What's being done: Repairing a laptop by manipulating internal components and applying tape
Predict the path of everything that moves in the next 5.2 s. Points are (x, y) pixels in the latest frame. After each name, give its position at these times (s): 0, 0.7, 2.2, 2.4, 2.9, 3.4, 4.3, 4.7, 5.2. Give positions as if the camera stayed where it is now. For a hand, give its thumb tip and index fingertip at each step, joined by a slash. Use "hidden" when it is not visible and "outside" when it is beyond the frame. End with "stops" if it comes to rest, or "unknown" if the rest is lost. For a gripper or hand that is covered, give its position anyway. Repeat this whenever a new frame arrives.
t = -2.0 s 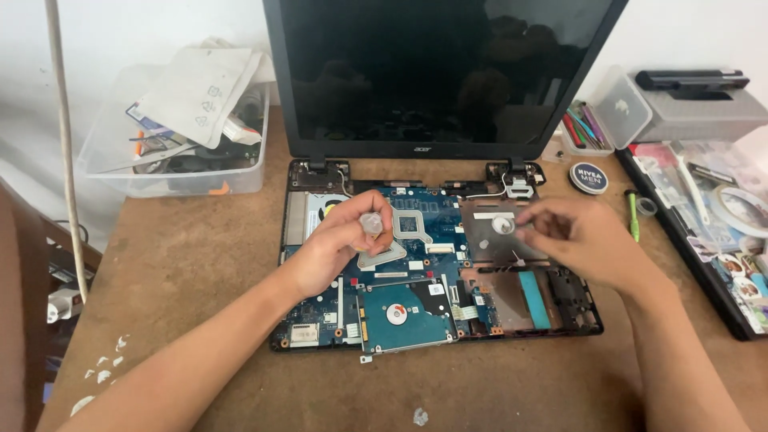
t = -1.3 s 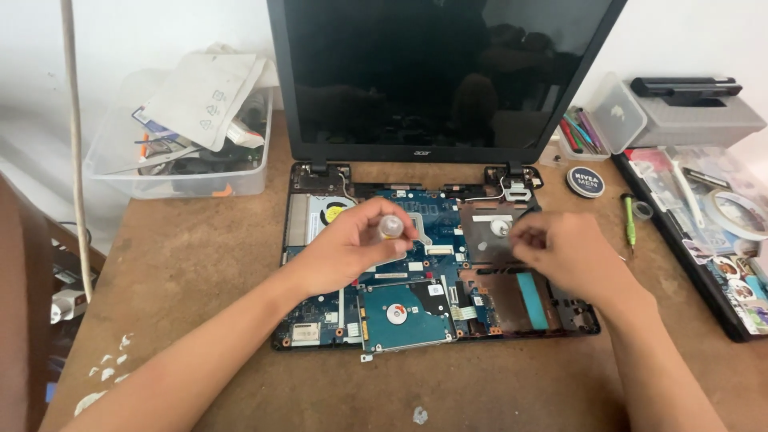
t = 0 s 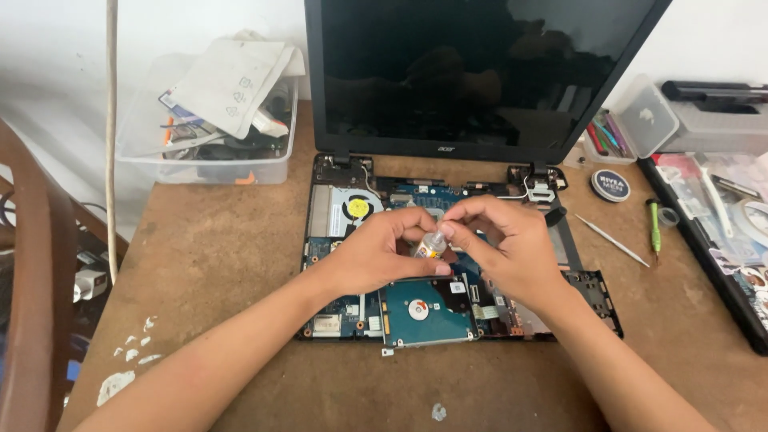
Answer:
small clear glue bottle: (431, 245) (423, 243) (439, 254) (440, 260) (439, 237) (405, 206) (414, 220) (412, 232) (417, 237)
clear needle nozzle tip: (442, 233) (429, 237) (449, 235) (451, 241) (447, 216) (411, 191) (414, 214) (414, 226) (418, 230)
Nivea Men tin lid: (610, 184) (610, 184) (610, 184) (610, 184) (610, 184) (610, 184) (608, 182) (625, 166) (483, 237)
round tin of screws: (610, 188) (610, 188) (610, 188) (610, 188) (610, 188) (610, 188) (608, 185) (625, 171) (483, 241)
left hand: (449, 274)/(444, 245) (441, 267)/(443, 241) (466, 262)/(451, 232) (477, 263)/(462, 240) (466, 246)/(446, 207) (429, 210)/(401, 198) (436, 234)/(418, 212) (434, 249)/(416, 221) (436, 263)/(422, 205)
right hand: (443, 226)/(447, 215) (439, 239)/(437, 229) (447, 263)/(454, 230) (457, 254)/(453, 238) (439, 297)/(457, 214) (511, 255)/(505, 249) (591, 178)/(620, 189) (600, 165)/(628, 178) (466, 262)/(484, 216)

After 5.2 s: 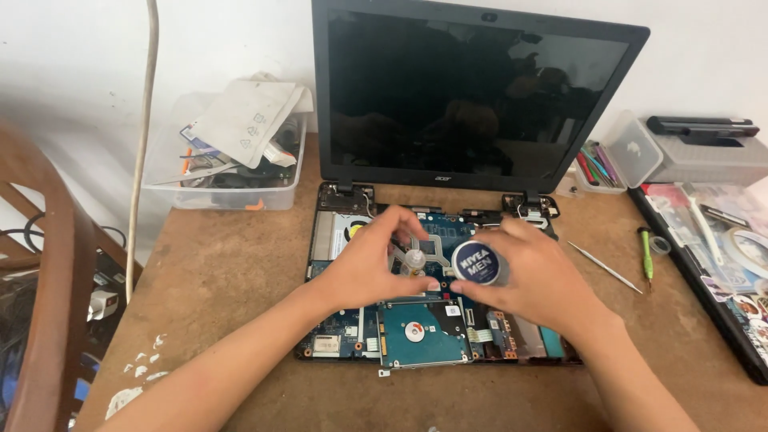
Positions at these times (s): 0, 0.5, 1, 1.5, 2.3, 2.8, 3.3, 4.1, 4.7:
Nivea Men tin lid: (476, 263) (481, 301) (443, 312) (471, 295) (553, 290) (546, 288) (546, 287) (546, 286) (504, 297)
round tin of screws: (476, 266) (479, 300) (447, 317) (434, 314) (425, 306) (429, 312) (429, 316) (424, 312) (418, 316)
left hand: (432, 286)/(419, 232) (398, 270)/(436, 308) (424, 276)/(460, 325) (422, 279)/(431, 341) (418, 276)/(422, 343) (420, 283)/(433, 346) (427, 286)/(436, 351) (429, 289)/(429, 356) (427, 288)/(430, 357)
right hand: (462, 287)/(478, 243) (457, 349)/(463, 270) (418, 349)/(438, 289) (462, 332)/(444, 268) (542, 278)/(557, 295) (564, 261)/(530, 253) (451, 304)/(460, 300) (537, 312)/(547, 270) (504, 335)/(487, 266)

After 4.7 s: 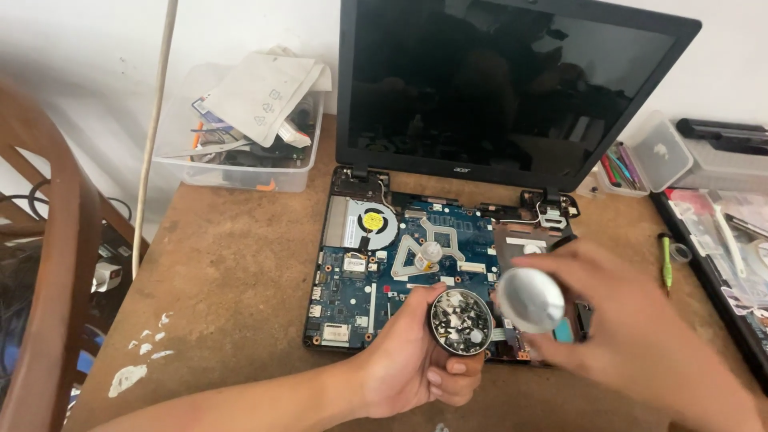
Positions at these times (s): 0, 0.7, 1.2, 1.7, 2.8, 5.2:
Nivea Men tin lid: (530, 300) (531, 276) (481, 283) (438, 314) (565, 309) (625, 279)
round tin of screws: (461, 322) (460, 322) (460, 320) (435, 318) (562, 313) (624, 283)
black-handled scissors: (230, 146) (230, 146) (230, 146) (230, 146) (230, 146) (276, 79)
left hand: (450, 285)/(451, 358) (450, 286)/(454, 359) (450, 287)/(462, 350) (422, 253)/(499, 299) (486, 326)/(500, 339) (261, 104)/(270, 123)
right hand: (527, 340)/(515, 267) (532, 279)/(506, 241) (497, 298)/(467, 269) (455, 357)/(430, 295) (574, 300)/(549, 270) unknown

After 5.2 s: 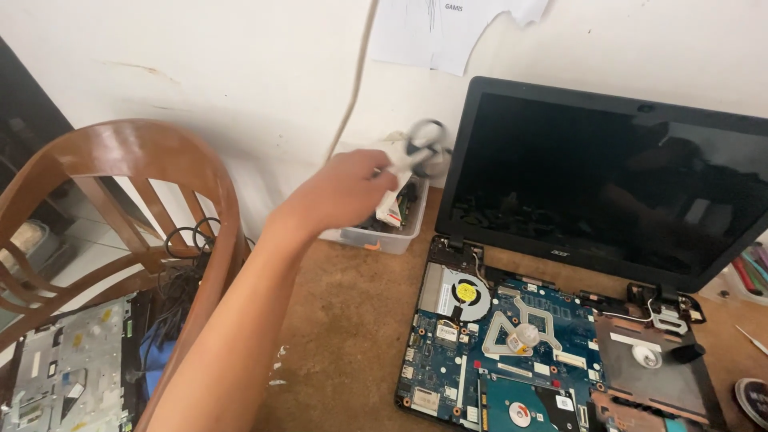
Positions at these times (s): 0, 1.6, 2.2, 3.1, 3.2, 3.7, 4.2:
black-handled scissors: (404, 163) outside outside outside outside outside outside
black electrical tape roll: hidden hidden hidden (336, 187) (335, 183) (588, 329) (642, 422)
left hand: (392, 182)/(391, 194) (321, 208)/(325, 213) (321, 211)/(324, 203) (325, 185)/(323, 187) (323, 177)/(321, 175) (556, 311)/(588, 302) (624, 414)/(657, 414)

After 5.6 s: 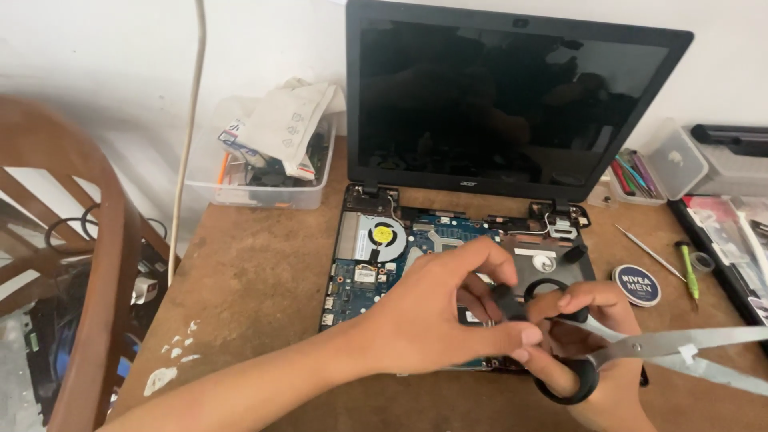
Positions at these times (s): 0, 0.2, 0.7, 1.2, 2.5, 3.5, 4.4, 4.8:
black-handled scissors: (635, 347) (651, 335) (680, 303) (671, 298) (668, 334) (630, 351) (641, 348) (645, 340)
black electrical tape roll: (510, 305) (522, 317) (540, 306) (544, 306) (539, 282) (514, 297) (520, 296) (526, 287)
left hand: (526, 326)/(509, 289) (511, 293)/(508, 284) (509, 276)/(539, 277) (517, 287)/(533, 277) (521, 304)/(528, 287) (495, 321)/(494, 318) (507, 317)/(495, 306) (507, 311)/(505, 277)
right hand: (517, 345)/(565, 311) (537, 352)/(576, 309) (572, 335)/(598, 292) (576, 330)/(586, 292) (534, 324)/(587, 312) (507, 333)/(557, 324) (517, 332)/(568, 323) (522, 324)/(571, 314)

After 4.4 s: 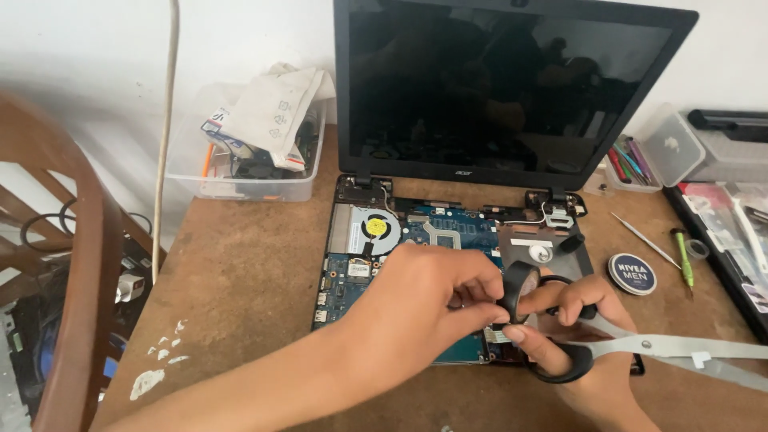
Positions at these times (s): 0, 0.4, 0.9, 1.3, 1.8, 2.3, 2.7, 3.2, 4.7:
black-handled scissors: (643, 344) (647, 336) (628, 335) (619, 339) (616, 323) (648, 319) (624, 300) (626, 315) (630, 313)
black electrical tape roll: (518, 292) (525, 282) (515, 287) (507, 291) (504, 282) (523, 273) (503, 271) (499, 287) (496, 282)
left hand: (506, 316)/(494, 304) (506, 309)/(503, 273) (479, 295)/(473, 307) (479, 292)/(463, 294) (487, 294)/(464, 283) (505, 281)/(507, 268) (487, 267)/(484, 270) (481, 247)/(480, 257) (504, 298)/(519, 228)
right hand: (515, 328)/(567, 319) (520, 320)/(571, 309) (508, 319)/(555, 309) (504, 325)/(547, 315) (502, 316)/(544, 308) (520, 304)/(569, 299) (516, 292)/(554, 294) (515, 309)/(561, 311) (524, 316)/(551, 308)

